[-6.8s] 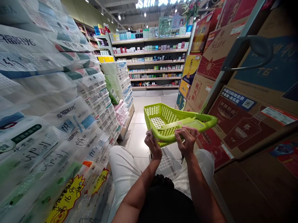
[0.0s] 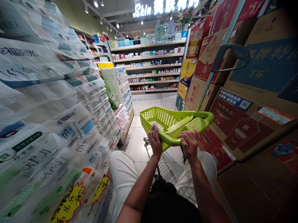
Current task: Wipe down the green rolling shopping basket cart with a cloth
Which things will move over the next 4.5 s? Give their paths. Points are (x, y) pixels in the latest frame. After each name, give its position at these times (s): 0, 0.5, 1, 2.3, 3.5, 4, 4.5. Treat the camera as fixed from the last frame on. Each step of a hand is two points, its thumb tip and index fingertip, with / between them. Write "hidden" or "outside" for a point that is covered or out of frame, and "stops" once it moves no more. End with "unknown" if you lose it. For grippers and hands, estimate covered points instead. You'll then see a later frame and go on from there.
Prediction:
green shopping basket cart: (168, 126) (168, 127) (169, 127) (169, 127) (161, 127) stops
small pinkish cloth: (154, 129) (153, 134) (153, 139) (176, 130) (163, 128) (164, 132) (163, 131)
right hand: (182, 139)/(178, 140) (183, 139)/(178, 140) (183, 138)/(180, 141) (205, 127)/(201, 133) (197, 121)/(193, 126) (194, 122)/(193, 127) (194, 121)/(193, 127)

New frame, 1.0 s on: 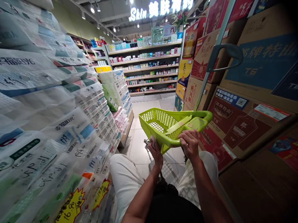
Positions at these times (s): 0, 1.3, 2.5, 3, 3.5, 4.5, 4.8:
green shopping basket cart: (167, 128) (167, 128) (159, 128) stops
small pinkish cloth: (152, 140) (174, 130) (161, 129) (163, 133) (162, 132) (166, 137) (164, 137)
left hand: (154, 143)/(153, 141) (175, 129)/(172, 134) (160, 133)/(161, 131) (164, 137)/(164, 135) (163, 136)/(163, 133) (166, 141)/(168, 138) (164, 140)/(166, 138)
right hand: (181, 138)/(178, 141) (203, 126)/(200, 132) (194, 120)/(191, 125) (192, 121)/(191, 126) (192, 121)/(191, 126) stops

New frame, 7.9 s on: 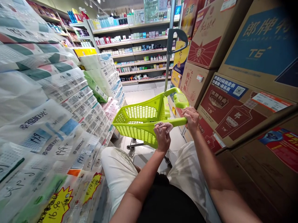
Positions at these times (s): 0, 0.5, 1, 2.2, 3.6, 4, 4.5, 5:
small pinkish cloth: (165, 126) (162, 121) (154, 121) (135, 123) (117, 124) (122, 124) (135, 123) (159, 123)
left hand: (167, 134)/(168, 131) (159, 126)/(163, 121) (151, 127)/(155, 122) (133, 127)/(136, 123) (116, 127)/(119, 124) (122, 129)/(124, 125) (136, 130)/(140, 125) (156, 126)/(160, 123)
right hand: (186, 114)/(184, 118) (186, 115)/(184, 119) (177, 118)/(176, 118) (149, 127)/(146, 124) (137, 130)/(137, 127) (140, 129)/(139, 127) (155, 127)/(154, 127) (181, 125)/(177, 123)

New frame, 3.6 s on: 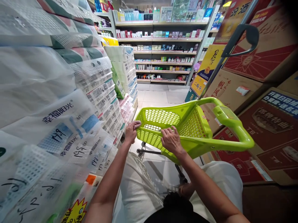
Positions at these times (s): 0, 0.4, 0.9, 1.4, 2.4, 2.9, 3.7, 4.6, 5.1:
green shopping basket cart: (178, 129) (177, 129) (181, 129) (185, 128) (188, 127) (185, 127) (180, 129) (181, 130) (184, 129)
small pinkish cloth: (137, 125) (144, 126) (161, 128) (195, 134) (197, 142) (182, 138) (154, 134) (145, 135) (166, 141)
left hand: (136, 128)/(139, 125) (143, 131)/(147, 128) (162, 136)/(167, 131) (190, 138)/(197, 135) (191, 148)/(197, 141) (181, 147)/(188, 139) (156, 140)/(159, 134) (148, 139)/(148, 135) (165, 145)/(166, 140)
right hand: (162, 136)/(161, 133) (166, 137)/(165, 134) (189, 139)/(187, 138) (230, 144)/(222, 139) (232, 147)/(226, 135) (216, 144)/(208, 135) (207, 143)/(201, 135) (208, 144)/(202, 135) (216, 146)/(209, 137)

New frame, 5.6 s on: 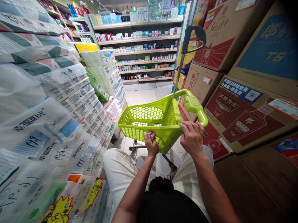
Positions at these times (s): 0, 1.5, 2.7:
small pinkish cloth: (151, 134) (175, 135) (139, 135)
left hand: (153, 141)/(154, 136) (174, 141)/(178, 137) (142, 134)/(139, 134)
right hand: (184, 133)/(179, 126) (189, 138)/(184, 129) (182, 139)/(179, 126)

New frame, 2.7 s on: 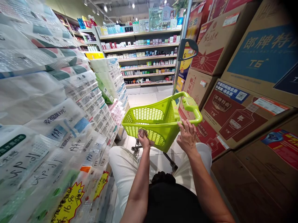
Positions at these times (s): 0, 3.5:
green shopping basket cart: (158, 121) (165, 123)
small pinkish cloth: (142, 133) (132, 143)
left hand: (144, 132)/(142, 132) (133, 142)/(131, 141)
right hand: (180, 135)/(178, 123) (163, 136)/(159, 130)

